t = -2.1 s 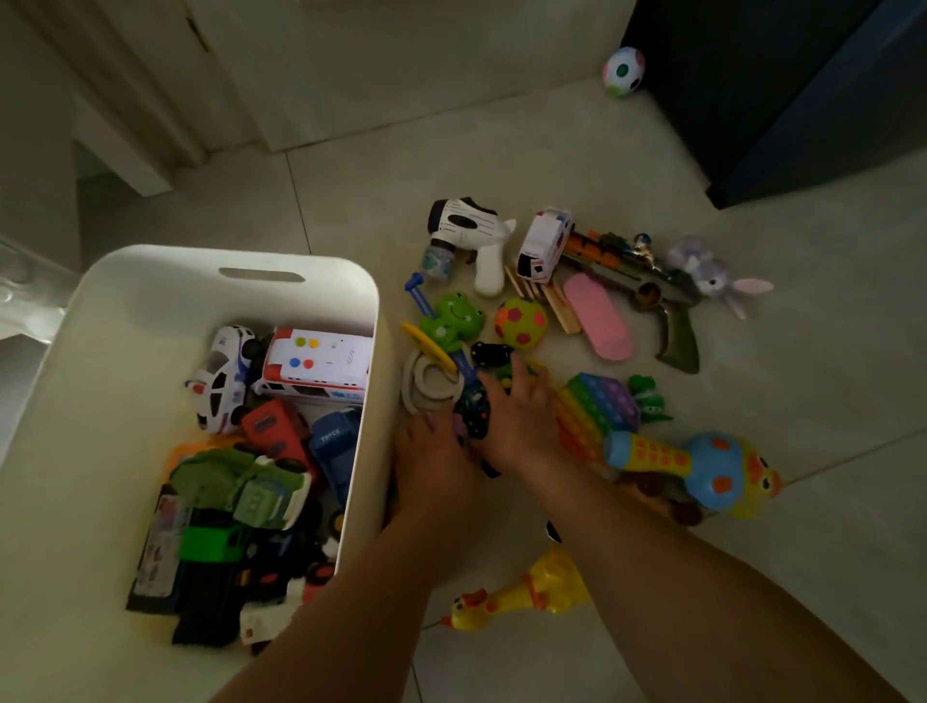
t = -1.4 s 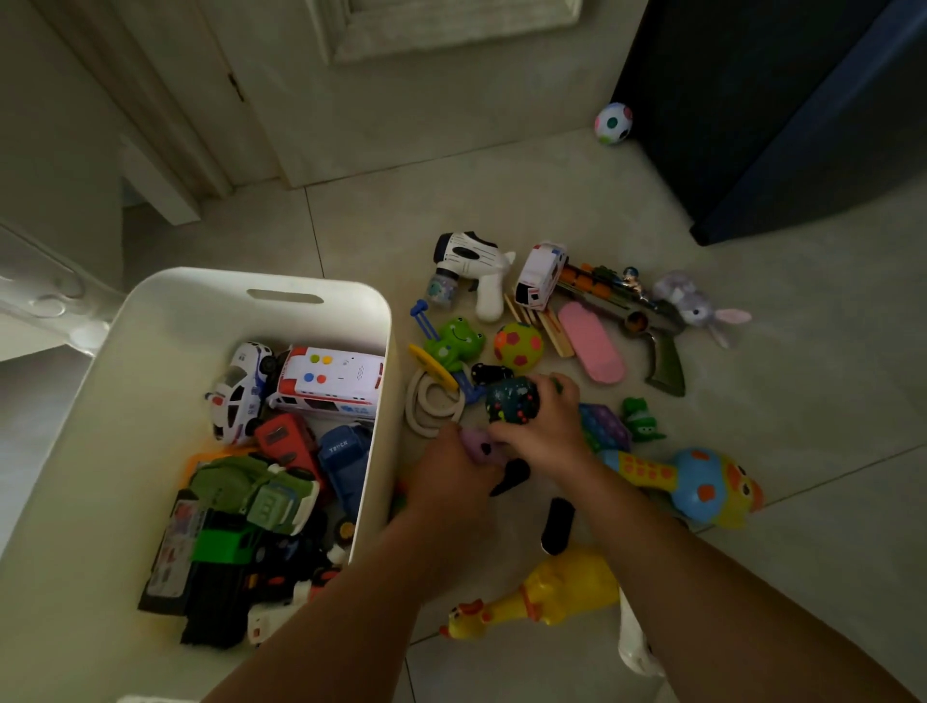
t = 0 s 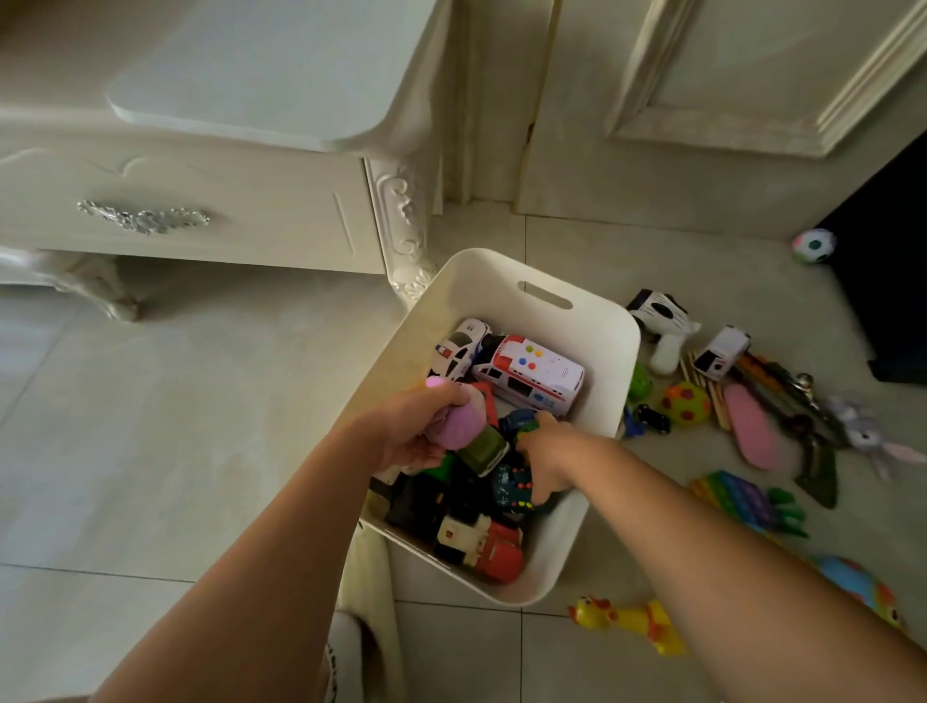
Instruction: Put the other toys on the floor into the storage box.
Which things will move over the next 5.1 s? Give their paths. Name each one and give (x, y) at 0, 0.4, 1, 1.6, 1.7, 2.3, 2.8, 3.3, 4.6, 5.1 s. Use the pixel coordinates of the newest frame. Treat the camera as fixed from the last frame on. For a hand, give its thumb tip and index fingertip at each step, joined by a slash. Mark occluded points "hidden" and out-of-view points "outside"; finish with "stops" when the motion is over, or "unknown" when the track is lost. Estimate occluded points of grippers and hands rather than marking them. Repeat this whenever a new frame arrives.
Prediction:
purple bird toy: (458, 416) (491, 369) (509, 392) (501, 393) stops
green and yellow toy with ring: (520, 425) (545, 443) stops
yellow and blue giraffe microphone: (855, 587) (855, 587) (855, 587) (855, 587) (855, 587) (870, 581) (803, 489) (735, 493) (456, 314) (389, 333)
yellow rubber chicken: (645, 623) (645, 623) (645, 623) (645, 623) (645, 623) (645, 623) (645, 623) (666, 621) (576, 348) (407, 403)
left hand: (471, 397)/(455, 418) (505, 350)/(503, 373) (505, 398)/(511, 374) (739, 460)/(757, 444) (708, 496)/(719, 481) (694, 531)/(689, 523) (776, 481)/(769, 515) (720, 500)/(717, 501) (462, 338)/(479, 329) (392, 358)/(411, 327)
right hand: (538, 501)/(528, 456) (576, 364)/(558, 348) (668, 360)/(650, 342) (817, 514)/(806, 492) (827, 546)/(811, 520) (754, 568)/(761, 525) (708, 515)/(723, 479) (720, 646)/(697, 577) (564, 350)/(598, 326) (393, 435)/(411, 406)

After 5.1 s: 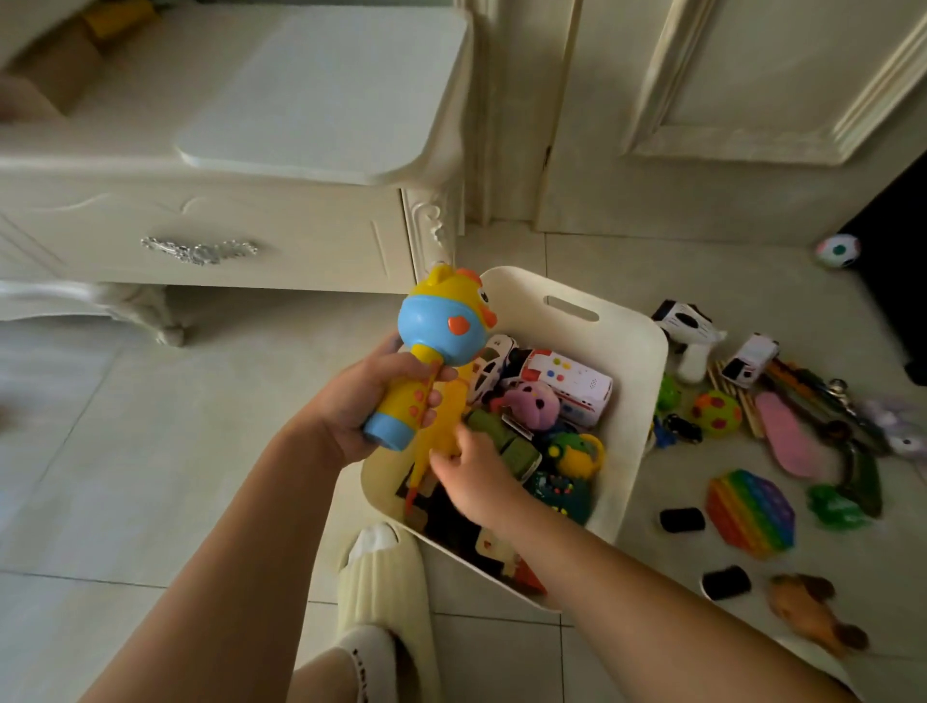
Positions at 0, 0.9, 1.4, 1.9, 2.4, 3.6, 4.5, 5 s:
yellow and blue giraffe microphone: (432, 348) (493, 494) (460, 513) (477, 518) stops
yellow rubber chicken: (442, 416) (450, 404) (460, 387) (427, 412) stops
white and blue game console toy: outside outside outside outside outside (713, 541) (672, 406) (570, 414)
rainbow caterpillar toy: (617, 551) (617, 551) (617, 551) (617, 551) (617, 551) (617, 551) (600, 539) (603, 536)
left hand: (436, 371)/(450, 342) (453, 387)/(450, 396) (479, 407)/(485, 406) (802, 452)/(817, 455) (789, 619)/(774, 611) (749, 538)/(700, 513) (686, 391)/(666, 380) (579, 388)/(563, 389)
right hand: (432, 447)/(447, 419) (494, 512)/(483, 443) (467, 506)/(468, 438) (812, 490)/(798, 473) (770, 671)/(827, 654) (747, 539)/(725, 521) (609, 543)/(601, 547) (592, 523)/(584, 505)

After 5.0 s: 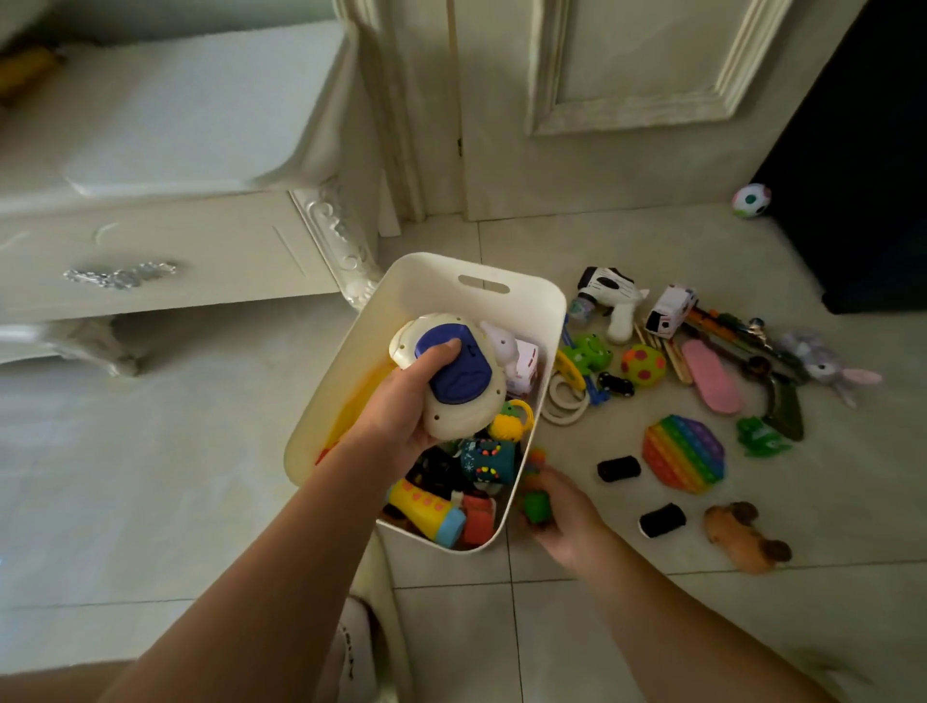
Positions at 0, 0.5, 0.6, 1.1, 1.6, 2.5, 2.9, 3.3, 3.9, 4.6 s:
white and blue game console toy: (453, 371) (390, 381) (378, 367) (412, 380) (423, 373) (449, 462) (460, 459) stops
rainbow caterpillar toy: (535, 490) (554, 328) (519, 321) (478, 327) stops
small toy car with black underside: (662, 520) (662, 520) (662, 520) (662, 520) (662, 520) (662, 520) (662, 520) (662, 520) (663, 520) (643, 508)
brown toy animal on wheels: (744, 535) (744, 535) (744, 535) (744, 535) (744, 535) (744, 535) (744, 535) (744, 535) (727, 522) (748, 438)
small green dinosaur toy: (762, 436) (762, 436) (762, 436) (762, 436) (762, 436) (762, 436) (762, 436) (762, 436) (762, 436) (742, 385)
left hand: (458, 346)/(458, 353) (423, 347)/(407, 351) (415, 336)/(397, 340) (417, 354)/(416, 382) (428, 353)/(434, 374) (430, 445)/(426, 433) (454, 377)/(462, 371) (648, 375)/(658, 369) (679, 525)/(647, 452) (646, 508)/(646, 481)
right hand: (521, 479)/(518, 465) (542, 322)/(551, 292) (517, 312)/(534, 276) (477, 327)/(492, 308) (458, 330)/(458, 331) (436, 431)/(434, 408) (459, 381)/(450, 362) (680, 377)/(667, 366) (708, 534)/(748, 495) (729, 424)/(767, 416)

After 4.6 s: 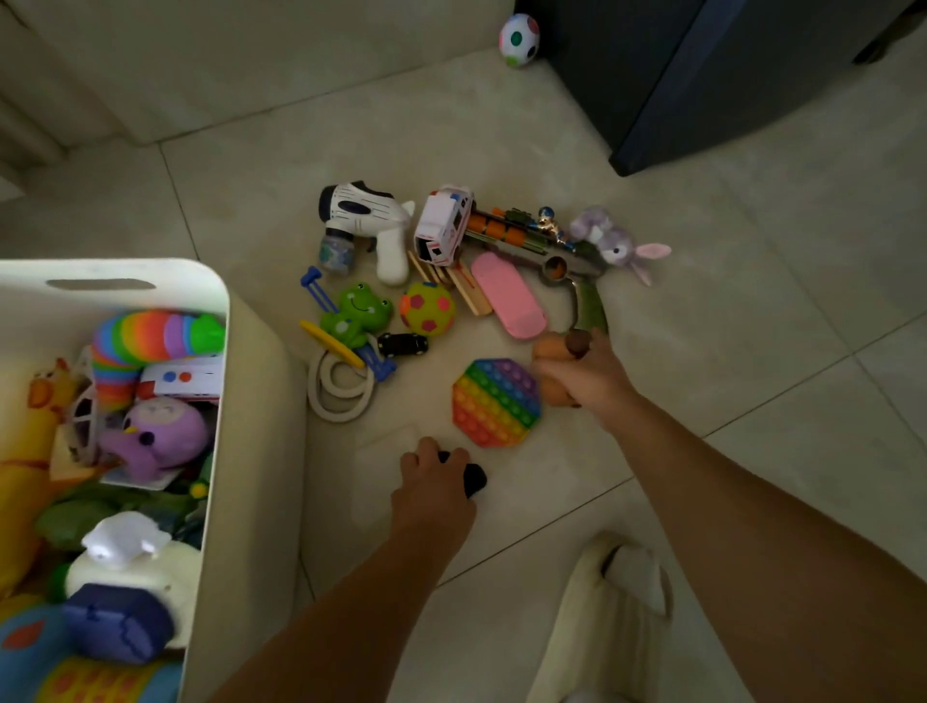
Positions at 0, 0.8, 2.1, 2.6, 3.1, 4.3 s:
small toy car with black underside: (442, 459) (420, 331) (96, 420) stops
small toy car with black underside: (471, 478) (407, 325) hidden hidden hidden hidden
brown toy animal on wheels: (559, 362) (474, 286) (176, 452) (196, 437) (213, 424) (213, 424)
small green dinosaur toy: (528, 319) (453, 251) (152, 392) (175, 383) (195, 375) (195, 375)
small white toy ambulance: (443, 225) (443, 225) (443, 225) (443, 222) (444, 220) (425, 250)
left hand: (465, 492)/(462, 455) (425, 364)/(390, 283) outside (160, 344)/(240, 293) (399, 267)/(395, 236) (415, 210)/(437, 225)
right hand: (533, 361)/(574, 330) (409, 314)/(454, 236) (110, 461)/(110, 404) (372, 272)/(327, 275) (412, 228)/(462, 209) (544, 306)/(575, 309)

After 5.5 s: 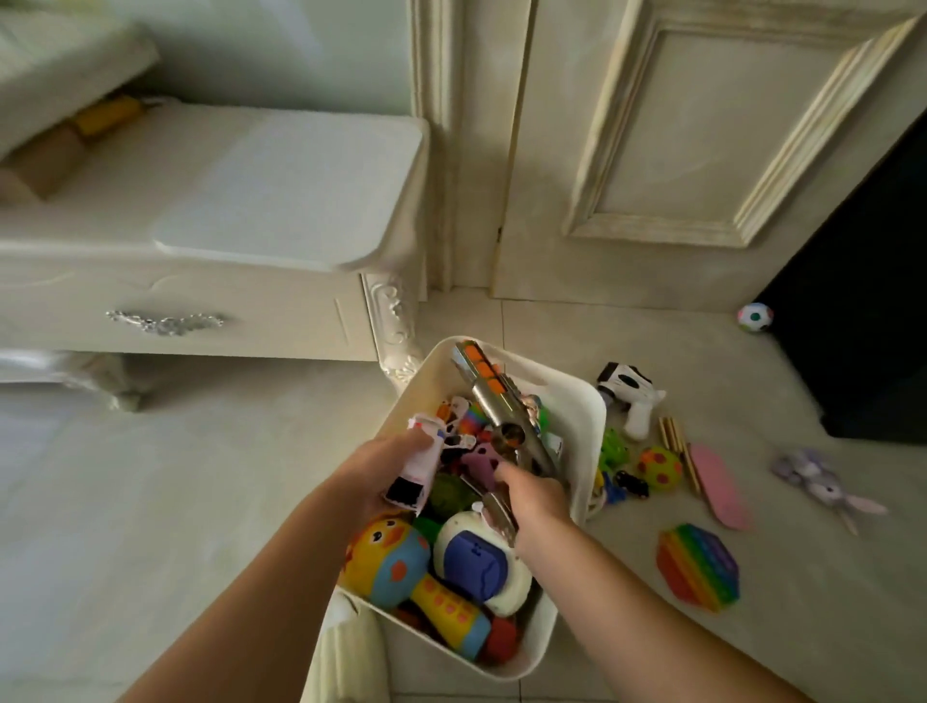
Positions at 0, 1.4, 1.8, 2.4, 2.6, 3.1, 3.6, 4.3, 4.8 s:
small white toy ambulance: (416, 464) (460, 440) (441, 440) stops
white and navy bubble gun: (630, 390) (630, 390) (630, 390) (632, 385) (618, 383) (632, 391) (574, 405) (581, 395) (639, 408)
left hand: (433, 444)/(429, 457) (459, 451)/(451, 411) (545, 391)/(537, 357) (643, 445)/(652, 428) (638, 444)/(650, 427) (624, 439)/(629, 428) (597, 462)/(591, 462) (617, 419)/(595, 427) (663, 408)/(643, 388)
right hand: (490, 467)/(499, 477) (528, 464)/(528, 420) (611, 415)/(595, 392) (649, 413)/(660, 389) (632, 407)/(642, 367) (648, 393)/(659, 384) (600, 436)/(600, 413) (590, 420)/(596, 407) (667, 480)/(669, 439)

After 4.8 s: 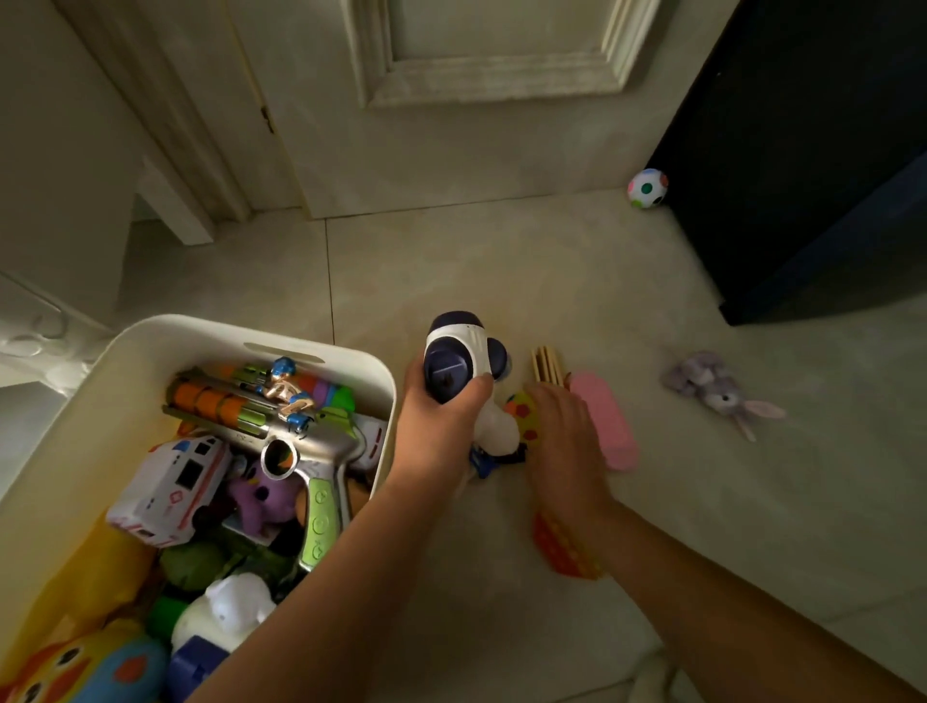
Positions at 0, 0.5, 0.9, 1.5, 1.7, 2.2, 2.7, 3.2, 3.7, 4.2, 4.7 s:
white and navy bubble gun: (463, 370) (445, 329) (22, 447) (98, 541) (118, 540) (176, 537) (168, 609) (237, 541) (190, 594) (228, 534) (163, 613)
yellow-green spotted ball: (523, 416) (524, 373) (281, 377) (219, 517) (228, 528) (247, 433) (262, 484) (251, 442) (124, 499) outside outside
left hand: (485, 373)/(457, 345) (465, 347)/(447, 310) outside/(43, 414) (97, 564)/(104, 496) (128, 593)/(128, 495) (186, 601)/(186, 484) (184, 672)/(156, 545) (277, 591)/(228, 505) (265, 646)/(196, 537) (256, 655)/(244, 572) (355, 480)/(377, 408)
right hand: (529, 442)/(530, 386) (489, 377)/(524, 364) (255, 412)/(284, 322) (207, 553)/(233, 461) (227, 559)/(233, 469) (234, 432)/(278, 379) (246, 450)/(301, 443) (238, 423)/(299, 396) (156, 512)/(176, 410) (42, 632)/(10, 540) (529, 365)/(513, 348)

